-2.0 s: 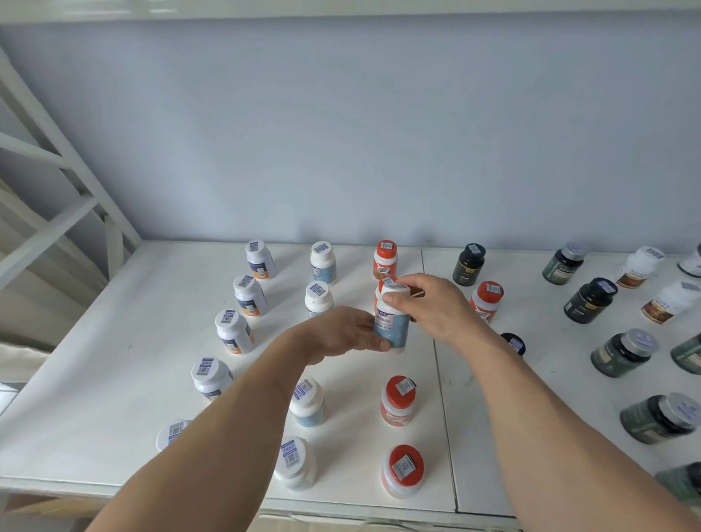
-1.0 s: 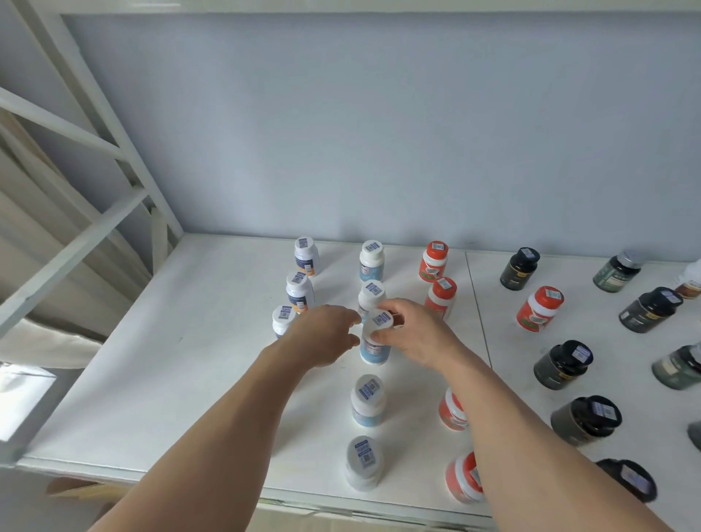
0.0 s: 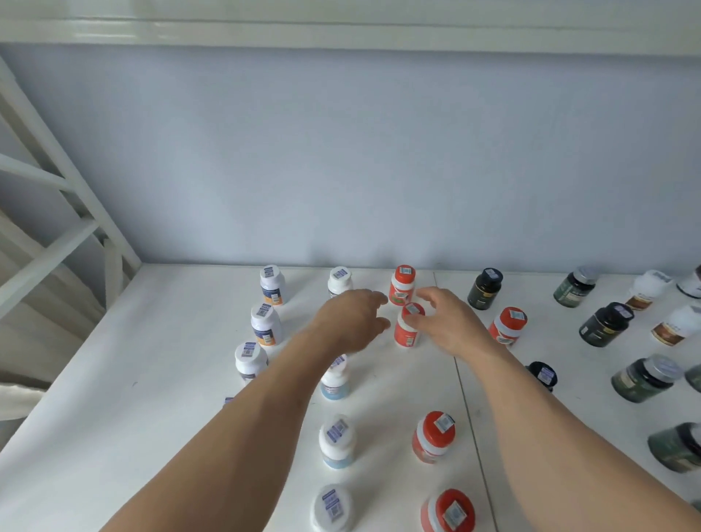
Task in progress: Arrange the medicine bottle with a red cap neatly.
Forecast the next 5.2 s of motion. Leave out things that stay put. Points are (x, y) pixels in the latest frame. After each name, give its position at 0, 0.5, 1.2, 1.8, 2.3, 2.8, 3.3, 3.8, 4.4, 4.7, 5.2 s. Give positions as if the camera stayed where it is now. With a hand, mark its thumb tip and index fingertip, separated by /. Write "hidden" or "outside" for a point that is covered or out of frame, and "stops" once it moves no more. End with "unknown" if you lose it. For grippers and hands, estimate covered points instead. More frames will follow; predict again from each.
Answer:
red-capped medicine bottle: (409, 326) (419, 316) (424, 303) (417, 324) stops
red-capped medicine bottle: (402, 284) (402, 284) (402, 284) (402, 284) (402, 284) (406, 283) (413, 265) (416, 265) (410, 290) stops
left hand: (387, 316)/(384, 292) (410, 329)/(393, 301) (424, 321)/(421, 311) (395, 320)/(394, 303) (396, 301)/(393, 284) (398, 290)/(386, 273) (416, 278)/(412, 271) (419, 277)/(412, 271) (395, 290)/(392, 281) (395, 287)/(389, 280) (423, 304)/(421, 299)
right hand: (407, 313)/(412, 289) (412, 313)/(412, 293) (417, 281)/(419, 273) (411, 321)/(414, 299) (412, 294)/(419, 275) (403, 277)/(406, 263) (409, 247)/(416, 243) (411, 247)/(420, 242) (403, 288)/(410, 271) (410, 279)/(415, 261) (457, 300)/(456, 310)

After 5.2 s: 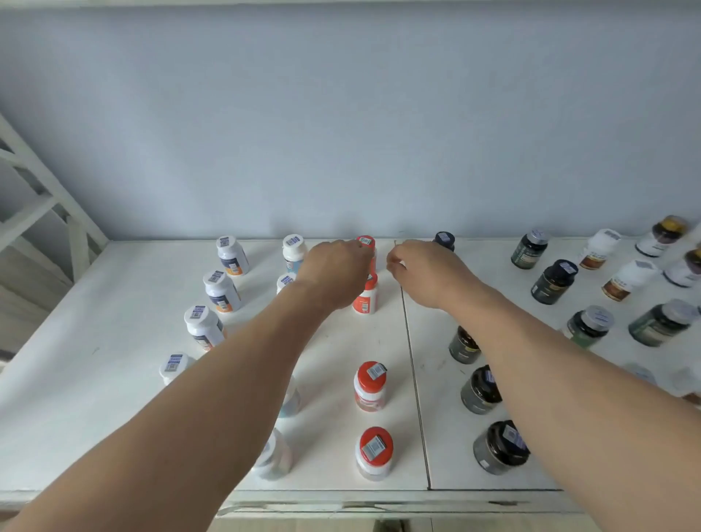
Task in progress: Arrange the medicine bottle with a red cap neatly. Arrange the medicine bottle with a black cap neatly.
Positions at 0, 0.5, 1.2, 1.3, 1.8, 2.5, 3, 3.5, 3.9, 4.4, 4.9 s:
black-capped dark medicine bottle: (501, 446) (501, 446) (501, 446) (501, 446) (501, 446) (501, 446) (510, 449) (528, 452) (510, 443) (503, 451) (503, 450)
left hand: (361, 262)/(361, 258) (458, 386)/(450, 368) (497, 525)/(462, 471) (492, 519)/(457, 474) (484, 508)/(458, 475) (501, 504)/(466, 446) (522, 490)/(493, 439) (545, 502)/(528, 461) (509, 470)/(483, 419) (485, 451)/(470, 408) (477, 405)/(455, 367)
right hand: (391, 257)/(394, 267) (510, 378)/(504, 374) (518, 520)/(526, 466) (518, 510)/(528, 473) (520, 501)/(530, 474) (528, 474)/(529, 419) (515, 453)/(511, 410) (525, 441)/(525, 415) (514, 446)/(511, 405) (505, 461)/(503, 402) (492, 399)/(484, 360)

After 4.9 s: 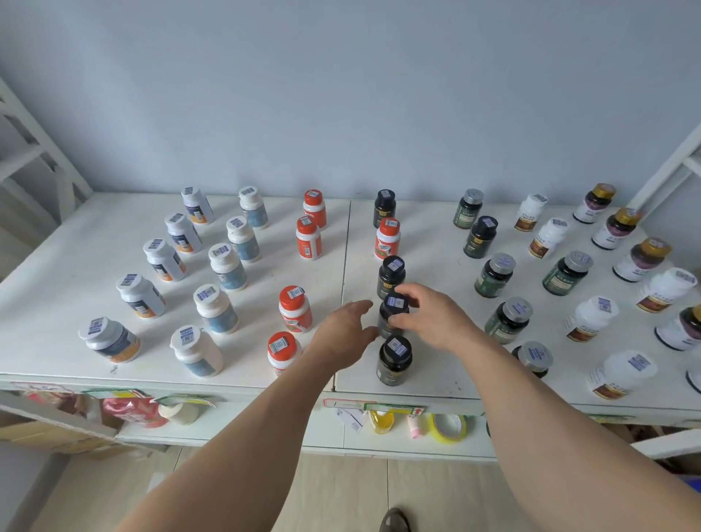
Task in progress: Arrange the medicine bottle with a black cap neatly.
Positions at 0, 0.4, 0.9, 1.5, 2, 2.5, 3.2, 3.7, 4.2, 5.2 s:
black-capped dark medicine bottle: (393, 315) (395, 305) (396, 299) (392, 316) stops
black-capped dark medicine bottle: (391, 275) (391, 275) (391, 275) (391, 275) (391, 275) (392, 273) (397, 259) (394, 278) (392, 285) (392, 285)
left hand: (379, 325)/(369, 297) (394, 325)/(389, 304) (395, 320)/(392, 303) (383, 317)/(376, 292) (381, 293)/(375, 271) (390, 284)/(378, 264) (401, 275)/(394, 265) (378, 277)/(376, 252) (374, 261)/(371, 239) (386, 243)/(384, 233)
right hand: (390, 319)/(393, 291) (388, 292)/(393, 280) (386, 279)/(391, 272) (388, 314)/(391, 292) (397, 273)/(404, 255) (391, 263)/(390, 245) (393, 238)/(393, 228) (393, 277)/(391, 255) (388, 253)/(392, 236) (379, 215)/(385, 214)

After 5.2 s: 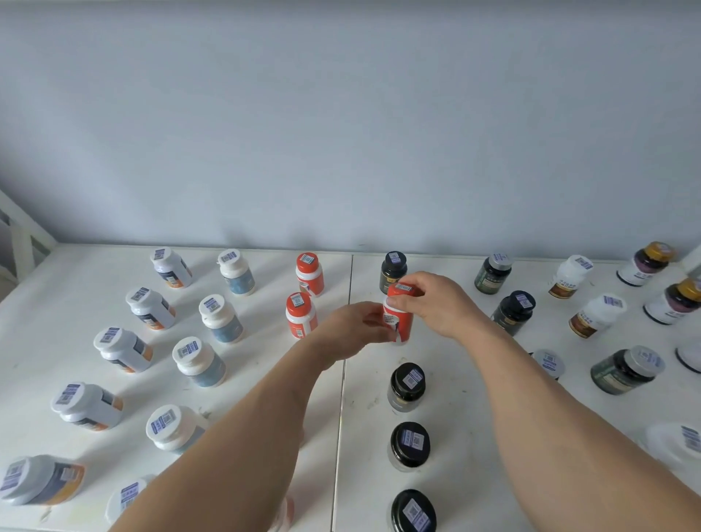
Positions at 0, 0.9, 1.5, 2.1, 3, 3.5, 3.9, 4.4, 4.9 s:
red-capped medicine bottle: (399, 313) (391, 316) (321, 347) (292, 367) (298, 372) stops
left hand: (397, 336)/(394, 316) (373, 326)/(371, 303) (288, 334)/(290, 326) (267, 349)/(273, 333) (361, 280)/(359, 267) (380, 278)/(371, 260) (394, 284)/(390, 273) (400, 280)/(399, 271) (382, 289)/(376, 271)
right hand: (388, 299)/(394, 294) (380, 307)/(389, 292) (307, 345)/(320, 319) (274, 366)/(295, 338) (392, 271)/(403, 253) (387, 269)/(393, 254) (384, 253)/(396, 259) (388, 242)/(400, 248) (388, 272)/(395, 257)

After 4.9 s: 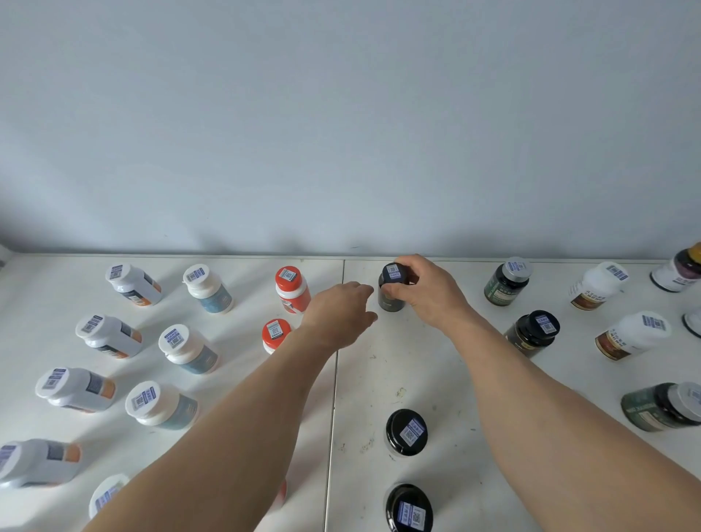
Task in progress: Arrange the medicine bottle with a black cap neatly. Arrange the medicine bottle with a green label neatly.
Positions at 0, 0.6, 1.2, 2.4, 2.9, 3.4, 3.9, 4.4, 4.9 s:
left hand: (377, 307)/(371, 283) (381, 311)/(374, 296) (453, 464)/(443, 423) outside outside outside outside outside outside
right hand: (383, 287)/(392, 267) (410, 309)/(412, 294) (494, 462)/(492, 424) outside outside outside outside outside outside

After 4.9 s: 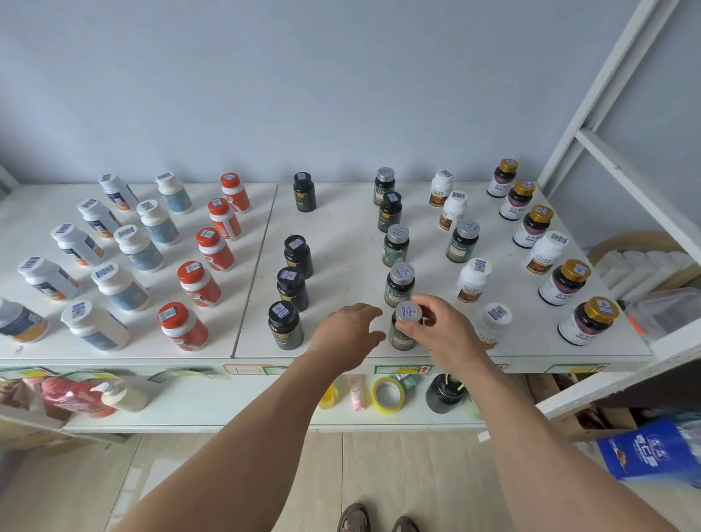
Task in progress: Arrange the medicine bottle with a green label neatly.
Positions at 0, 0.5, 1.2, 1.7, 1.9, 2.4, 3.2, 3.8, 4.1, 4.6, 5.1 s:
green-label bottle with silver cap: (400, 283) (399, 285) (402, 269) (401, 276) (400, 285) stops
green-label bottle with silver cap: (395, 245) (395, 245) (395, 245) (395, 245) (395, 245) (395, 245) (399, 238) (401, 230) (399, 239) (397, 255) (397, 256)
left hand: (384, 327)/(381, 303) (384, 298)/(378, 277) (398, 285)/(394, 272) (394, 288)/(388, 270) (388, 285)/(383, 275) (378, 272)/(375, 263) (398, 249)/(392, 242) (398, 240)/(399, 235) (389, 244)/(382, 230) (381, 242)/(379, 225) (380, 220)/(372, 209)
right hand: (396, 322)/(407, 301) (394, 283)/(404, 257) (396, 247)/(404, 236) (397, 263)/(402, 249) (395, 281)/(400, 261) (397, 257)/(407, 237) (391, 222)/(396, 221) (391, 210)/(398, 213) (393, 231)/(397, 221) (389, 253)/(396, 232) (390, 202)/(398, 185)

